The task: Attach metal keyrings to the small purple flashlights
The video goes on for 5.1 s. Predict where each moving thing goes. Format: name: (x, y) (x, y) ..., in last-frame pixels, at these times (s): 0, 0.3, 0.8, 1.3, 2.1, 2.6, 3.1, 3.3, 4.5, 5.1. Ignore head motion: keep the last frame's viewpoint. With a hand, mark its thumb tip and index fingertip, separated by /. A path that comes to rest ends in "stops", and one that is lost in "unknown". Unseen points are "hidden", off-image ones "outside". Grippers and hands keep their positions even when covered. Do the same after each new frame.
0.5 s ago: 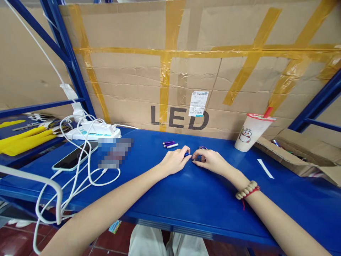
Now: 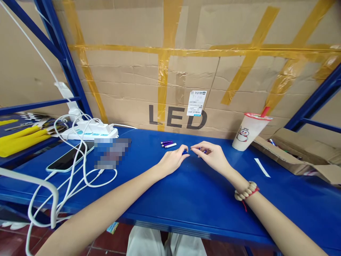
small flashlight end cap: (191, 148) (189, 151) (192, 155) stops
right hand: (193, 149)/(191, 149) (192, 151)/(190, 151) (192, 155)/(194, 156) (191, 156)/(192, 158) (193, 153)/(191, 153) (193, 154)/(191, 156) (189, 155)/(192, 157) (190, 155)/(192, 156) (194, 152)/(190, 151) (194, 153)/(190, 154)

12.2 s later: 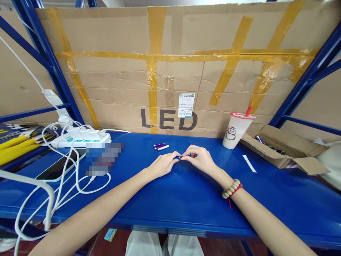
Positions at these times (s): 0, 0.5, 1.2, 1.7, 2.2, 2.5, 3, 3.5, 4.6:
right hand: (181, 157)/(182, 157) (181, 155)/(183, 157) (181, 154)/(182, 157) (183, 154)/(180, 153) (182, 156)/(181, 158) (181, 157)/(182, 158) (179, 156)/(182, 158) (179, 154)/(181, 156) (198, 153)/(195, 151)

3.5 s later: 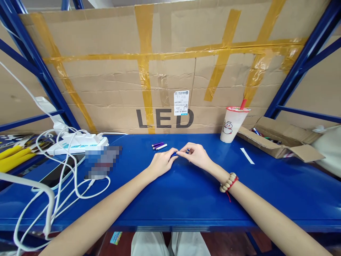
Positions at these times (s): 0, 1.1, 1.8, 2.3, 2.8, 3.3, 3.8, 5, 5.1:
small purple flashlight: (174, 155) (174, 155) (173, 157) (173, 155) (165, 152) (168, 153) (168, 155) (170, 155) (171, 156)
metal keyring: hidden hidden hidden (187, 152) (180, 152) (173, 158) (174, 158) (175, 149) (175, 150)
left hand: (177, 156)/(178, 153) (172, 157)/(175, 154) (175, 156)/(174, 155) (175, 155)/(176, 155) (172, 146)/(172, 155) (173, 149)/(170, 158) (174, 150)/(170, 160) (175, 153)/(171, 161) (174, 155)/(172, 162)
right hand: (177, 153)/(179, 154) (196, 150)/(193, 148) (191, 147)/(191, 147) (190, 151)/(190, 154) (184, 154)/(182, 154) (177, 159)/(175, 158) (174, 160)/(175, 162) (177, 153)/(174, 152) (176, 154)/(173, 153)

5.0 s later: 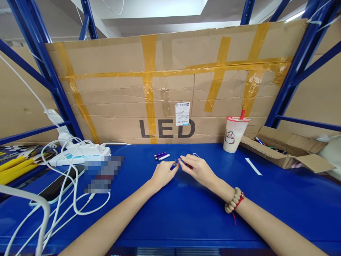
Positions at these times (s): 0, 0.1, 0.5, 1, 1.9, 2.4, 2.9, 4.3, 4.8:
small purple flashlight: (174, 166) (175, 167) (174, 167) (174, 166) (173, 165) (167, 160) (170, 162) (170, 162) (174, 166)
left hand: (178, 164)/(175, 173) (177, 166)/(176, 173) (177, 166)/(176, 172) (176, 165)/(176, 171) (177, 163)/(175, 171) (174, 155)/(171, 167) (179, 157)/(176, 167) (177, 157)/(175, 168) (178, 164)/(180, 169)
right hand: (181, 163)/(178, 162) (180, 164)/(177, 163) (180, 164)/(177, 163) (180, 164)/(176, 164) (180, 161)/(176, 166) (183, 159)/(176, 158) (182, 161)/(175, 156) (183, 159)/(181, 163) (181, 162)/(175, 162)

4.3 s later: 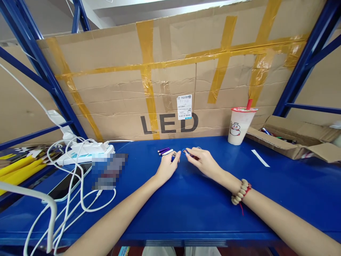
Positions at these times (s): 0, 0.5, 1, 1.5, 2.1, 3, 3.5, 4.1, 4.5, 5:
metal keyring: (185, 151) (180, 155) (186, 152) (182, 158) (184, 160) (183, 152) (183, 157) (183, 160) (183, 159) (184, 151)
left hand: (181, 152)/(179, 163) (181, 159)/(184, 164) (181, 152)/(179, 161) (182, 152)/(178, 163) (183, 154)/(177, 165) (185, 155)/(181, 161) (183, 151)/(180, 161) (184, 154)/(178, 165) (184, 153)/(177, 164) (183, 150)/(177, 161)
right hand: (186, 154)/(184, 158) (184, 157)/(179, 157) (188, 150)/(182, 143) (184, 159)/(178, 153) (184, 162)/(182, 161) (186, 154)/(180, 151) (185, 155)/(177, 151) (183, 164)/(180, 163) (184, 162)/(183, 164) (186, 155)/(182, 154)

